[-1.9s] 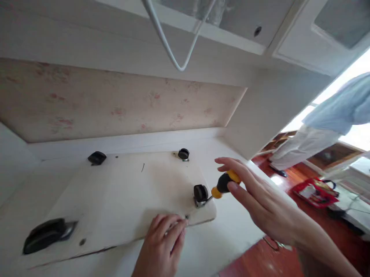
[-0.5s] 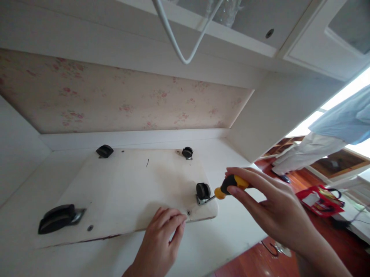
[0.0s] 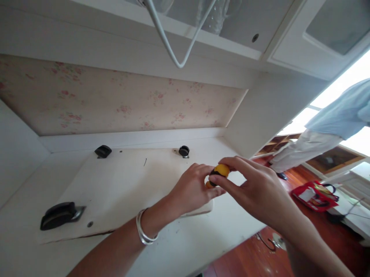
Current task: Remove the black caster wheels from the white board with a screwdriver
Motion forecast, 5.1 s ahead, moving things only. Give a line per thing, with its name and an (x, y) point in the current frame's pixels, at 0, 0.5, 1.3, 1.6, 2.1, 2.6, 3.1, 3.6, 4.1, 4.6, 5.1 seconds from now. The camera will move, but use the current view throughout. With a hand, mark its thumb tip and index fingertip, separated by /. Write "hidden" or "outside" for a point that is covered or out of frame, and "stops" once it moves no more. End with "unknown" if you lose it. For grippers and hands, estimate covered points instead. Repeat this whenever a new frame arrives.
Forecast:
left hand: (223, 189)/(221, 179) (223, 191)/(218, 188) (220, 190)/(219, 188) (220, 189)/(219, 187) (220, 186)/(216, 182) (217, 187)/(218, 184) (219, 188)/(219, 186) (217, 187)/(220, 186) (216, 188)/(221, 185) (214, 186)/(217, 180) (211, 185)/(215, 185)
right hand: (218, 177)/(219, 166) (222, 180)/(206, 165) (219, 175)/(215, 167) (218, 174)/(213, 164) (218, 175)/(216, 163) (221, 177)/(212, 155) (222, 176)/(213, 159) (218, 179)/(217, 164) (217, 183)/(215, 164) (215, 182)/(212, 162) (216, 178)/(212, 162)

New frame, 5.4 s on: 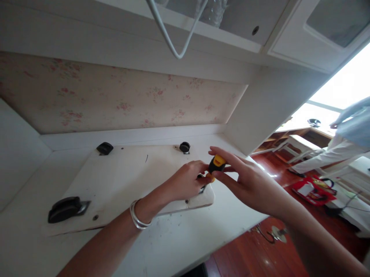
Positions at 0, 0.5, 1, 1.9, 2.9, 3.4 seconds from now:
yellow and black screwdriver: (216, 166) (218, 168) (218, 166) (184, 167) (177, 162) (185, 176)
left hand: (212, 179)/(214, 179) (215, 181)/(216, 183) (212, 181)/(216, 180) (159, 193)/(164, 191) (160, 193)/(164, 191) (122, 223)/(127, 217)
right hand: (217, 173)/(209, 152) (218, 173)/(212, 158) (212, 169)/(217, 159) (183, 169)/(176, 158) (176, 166)/(170, 159) (193, 182)/(193, 167)

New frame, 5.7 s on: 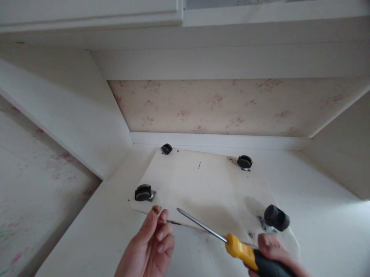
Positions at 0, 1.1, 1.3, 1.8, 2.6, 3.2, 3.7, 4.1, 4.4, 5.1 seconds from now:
yellow and black screwdriver: hidden hidden hidden hidden outside (357, 244) (326, 217) (315, 212) (310, 211) (335, 213)
small metal screw: (157, 210) (188, 202) (188, 200) (201, 201) (275, 228) hidden hidden hidden hidden hidden
left hand: (158, 214)/(156, 213) (190, 204)/(191, 203) (191, 204)/(191, 202) (208, 212)/(207, 213) (216, 227)/(215, 224) (214, 225)/(214, 227) (213, 224)/(213, 225) (213, 226)/(214, 228) (271, 231)/(265, 206) (306, 222)/(314, 222)

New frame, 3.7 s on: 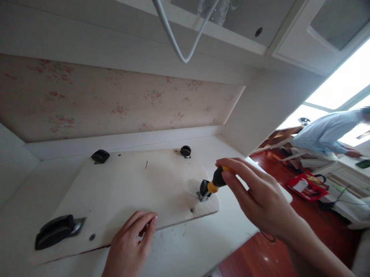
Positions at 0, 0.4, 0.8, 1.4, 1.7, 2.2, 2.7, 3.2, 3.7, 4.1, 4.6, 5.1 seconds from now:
yellow and black screwdriver: (217, 179) (212, 178) (211, 179) (220, 175) (221, 175) (222, 174) (225, 176) (226, 181) (226, 179) (225, 180) (226, 183) (226, 178)
left hand: (157, 222)/(158, 221) (157, 223)/(160, 224) (197, 204)/(193, 185) (215, 186)/(218, 184) (216, 187)/(217, 181) (222, 191)/(223, 181) (223, 192)/(220, 185) (225, 193)/(224, 190) (226, 194)/(224, 188) (226, 194)/(222, 189) (224, 197)/(223, 194) (225, 196)/(224, 192)
right hand: (227, 178)/(216, 165) (217, 177)/(206, 162) (208, 174)/(204, 164) (220, 176)/(203, 157) (217, 177)/(203, 158) (223, 176)/(214, 166) (223, 180)/(220, 169) (229, 185)/(213, 173) (224, 180)/(224, 174) (226, 180)/(225, 175) (226, 189)/(212, 174) (226, 184)/(226, 176)

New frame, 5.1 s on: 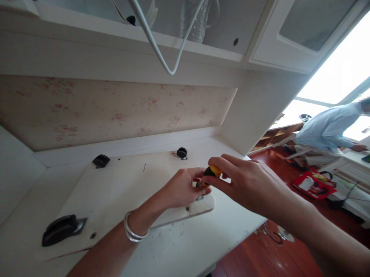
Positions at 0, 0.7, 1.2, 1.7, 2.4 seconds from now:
yellow and black screwdriver: (210, 174) (209, 176) (205, 174) (203, 178) (201, 180)
left hand: (212, 191)/(212, 187) (211, 192)/(210, 189) (208, 190)/(210, 184) (206, 191)/(208, 185) (195, 200)/(193, 193)
right hand: (209, 179)/(211, 172) (208, 181)/(200, 173) (201, 182)/(201, 169) (204, 181)/(195, 170) (204, 185)/(197, 170)

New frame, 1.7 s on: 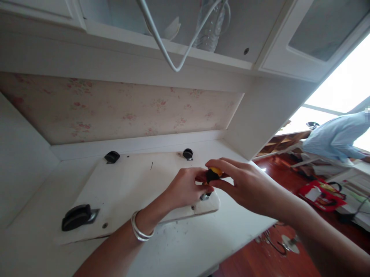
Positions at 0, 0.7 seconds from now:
left hand: (214, 189)/(215, 183) (202, 197)/(200, 191)

